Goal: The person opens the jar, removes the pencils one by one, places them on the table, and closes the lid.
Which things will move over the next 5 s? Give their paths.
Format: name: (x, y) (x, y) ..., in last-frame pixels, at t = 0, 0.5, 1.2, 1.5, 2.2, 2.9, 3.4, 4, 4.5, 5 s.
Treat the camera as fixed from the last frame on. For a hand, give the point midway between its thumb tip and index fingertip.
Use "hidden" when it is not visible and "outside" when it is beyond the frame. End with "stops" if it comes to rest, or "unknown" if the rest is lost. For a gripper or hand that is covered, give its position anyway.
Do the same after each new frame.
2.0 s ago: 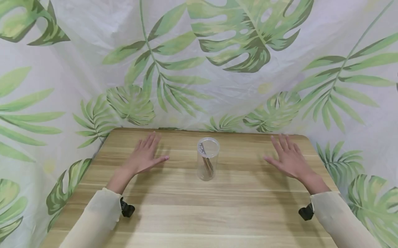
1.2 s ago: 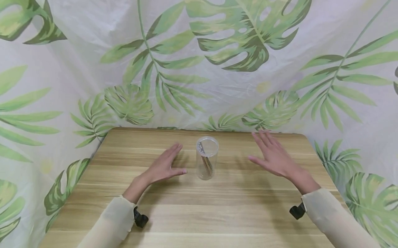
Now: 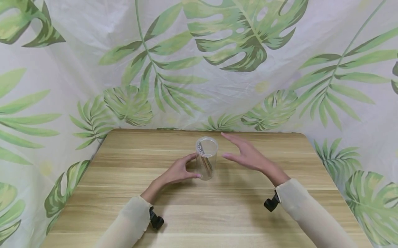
right hand: (215, 144) (207, 144) stops

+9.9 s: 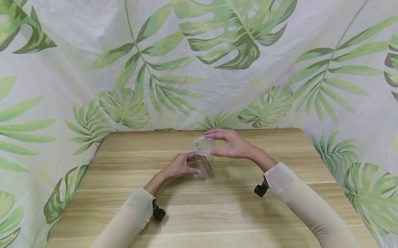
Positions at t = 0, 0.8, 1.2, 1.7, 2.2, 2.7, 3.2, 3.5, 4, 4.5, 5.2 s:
clear round jar lid: (204, 145) (204, 145) (204, 145) (204, 145) (204, 144) (209, 142) (222, 141) (228, 145) (232, 158) (229, 172) (223, 181)
right hand: (200, 145) (199, 146) (199, 146) (199, 146) (200, 144) (204, 142) (217, 141) (224, 145) (227, 158) (223, 172) (217, 180)

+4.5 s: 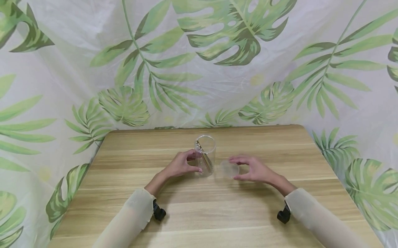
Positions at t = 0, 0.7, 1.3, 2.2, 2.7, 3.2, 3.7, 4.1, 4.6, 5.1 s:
clear round jar lid: (229, 169) (224, 179) stops
right hand: (224, 169) (218, 177) (218, 181) (221, 160) (220, 149) (214, 141) (207, 138) (201, 139) (197, 142) (195, 144)

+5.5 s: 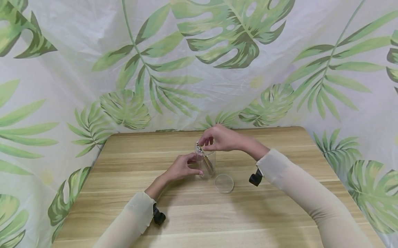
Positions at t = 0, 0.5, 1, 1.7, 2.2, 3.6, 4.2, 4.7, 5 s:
dark pencil with white eraser: hidden hidden hidden hidden (206, 158) (208, 155) (211, 148) (212, 140) (213, 136)
right hand: (195, 148) (193, 149) (193, 148) (193, 147) (193, 146) (197, 139) (201, 133) (205, 124) (208, 120)

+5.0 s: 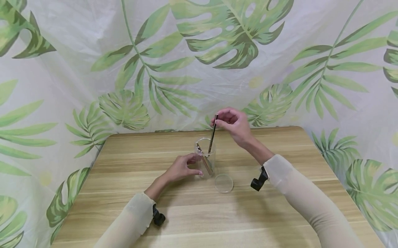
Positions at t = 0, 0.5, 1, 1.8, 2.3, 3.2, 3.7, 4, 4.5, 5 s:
dark pencil with white eraser: (213, 136) (216, 131) (224, 123) (244, 132) (248, 151) (243, 173) (241, 175) (240, 176) stops
right hand: (207, 120) (215, 113) (228, 102) (241, 108) (240, 127) (233, 150) (230, 154) (228, 156) stops

